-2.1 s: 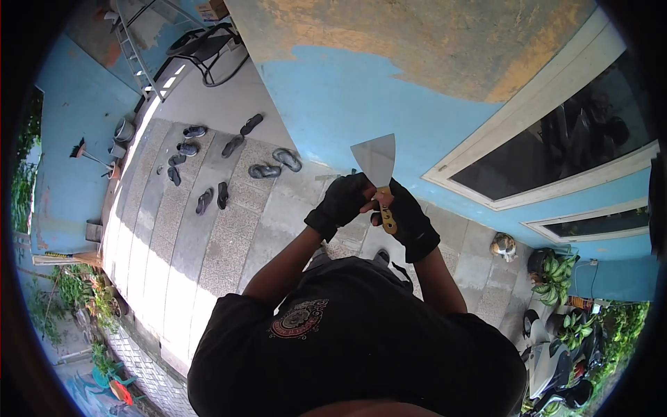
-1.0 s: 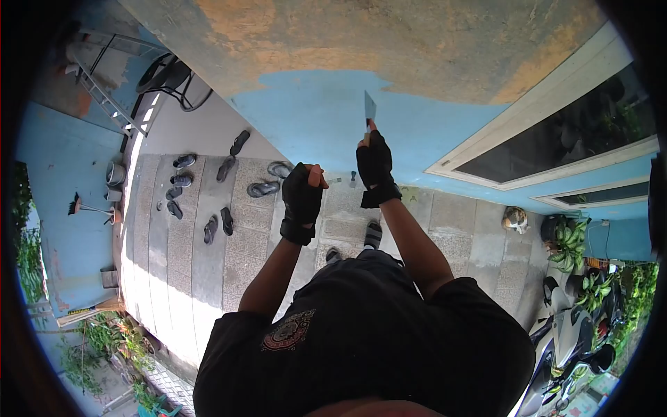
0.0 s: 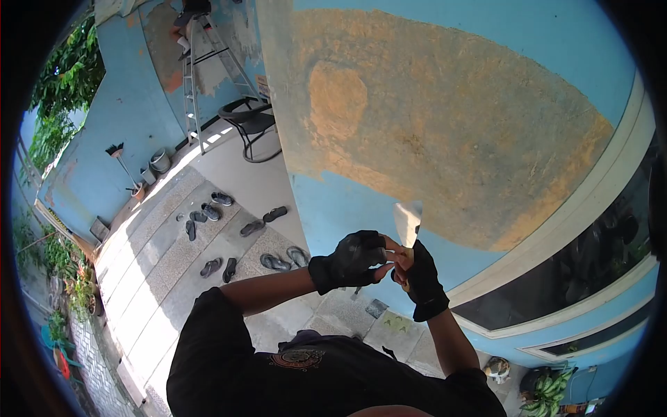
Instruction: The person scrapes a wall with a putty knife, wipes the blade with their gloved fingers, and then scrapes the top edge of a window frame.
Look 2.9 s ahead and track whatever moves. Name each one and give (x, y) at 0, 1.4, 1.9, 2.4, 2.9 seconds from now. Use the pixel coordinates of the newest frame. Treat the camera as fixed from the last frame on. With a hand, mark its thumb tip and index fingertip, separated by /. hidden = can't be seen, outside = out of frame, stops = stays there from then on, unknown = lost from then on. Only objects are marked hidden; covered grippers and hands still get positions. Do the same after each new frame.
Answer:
metal putty knife with yellow handle: (407, 231) (347, 87) (401, 51) hidden hidden
left hand: (386, 264)/(393, 258) (325, 147)/(325, 140) (386, 100)/(388, 92) (406, 88)/(408, 83) (474, 92)/(478, 87)
right hand: (401, 255)/(396, 249) (344, 154)/(346, 156) (416, 116)/(418, 105) (427, 109)/(428, 97) (491, 129)/(494, 116)

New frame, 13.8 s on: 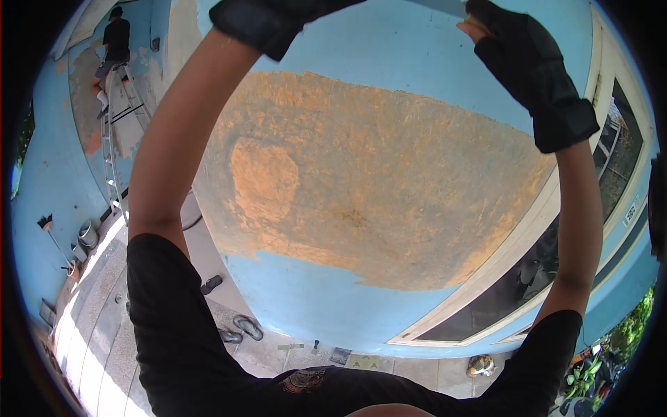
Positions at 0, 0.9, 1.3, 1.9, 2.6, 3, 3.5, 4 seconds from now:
metal putty knife with yellow handle: hidden (399, 287) (318, 284) (294, 275) (250, 248) (202, 241) (227, 357) (334, 365)

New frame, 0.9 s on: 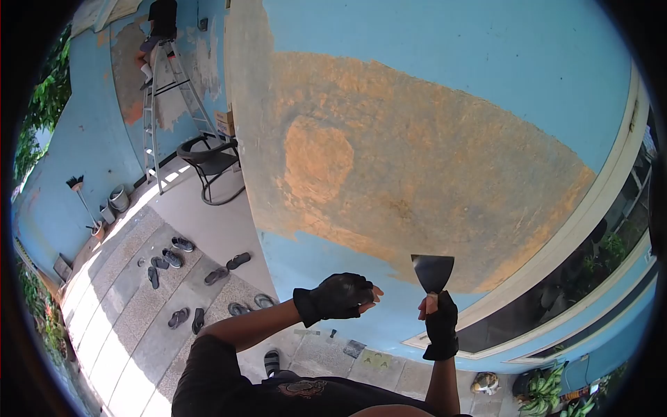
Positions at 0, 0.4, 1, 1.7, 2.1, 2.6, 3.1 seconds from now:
metal putty knife with yellow handle: (432, 284) (356, 269) (336, 256) (297, 223) (250, 209) (257, 326) (380, 340)
left hand: (370, 305)/(366, 304) (308, 288)/(312, 282) (312, 290)/(328, 259) (273, 246)/(289, 228) (228, 223)/(241, 204) (228, 277)/(232, 280) (264, 233)/(267, 236)
right hand: (428, 297)/(424, 304) (349, 281)/(345, 289) (313, 279)/(325, 265) (260, 241)/(292, 229) (227, 217)/(252, 213) (240, 314)/(249, 315) (343, 342)/(365, 334)

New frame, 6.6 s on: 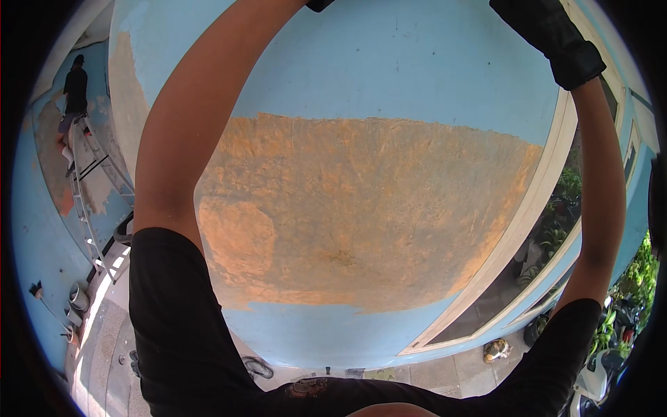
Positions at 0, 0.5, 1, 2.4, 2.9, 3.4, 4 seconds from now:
metal putty knife with yellow handle: hidden hidden hidden hidden hidden (470, 41) (487, 132)

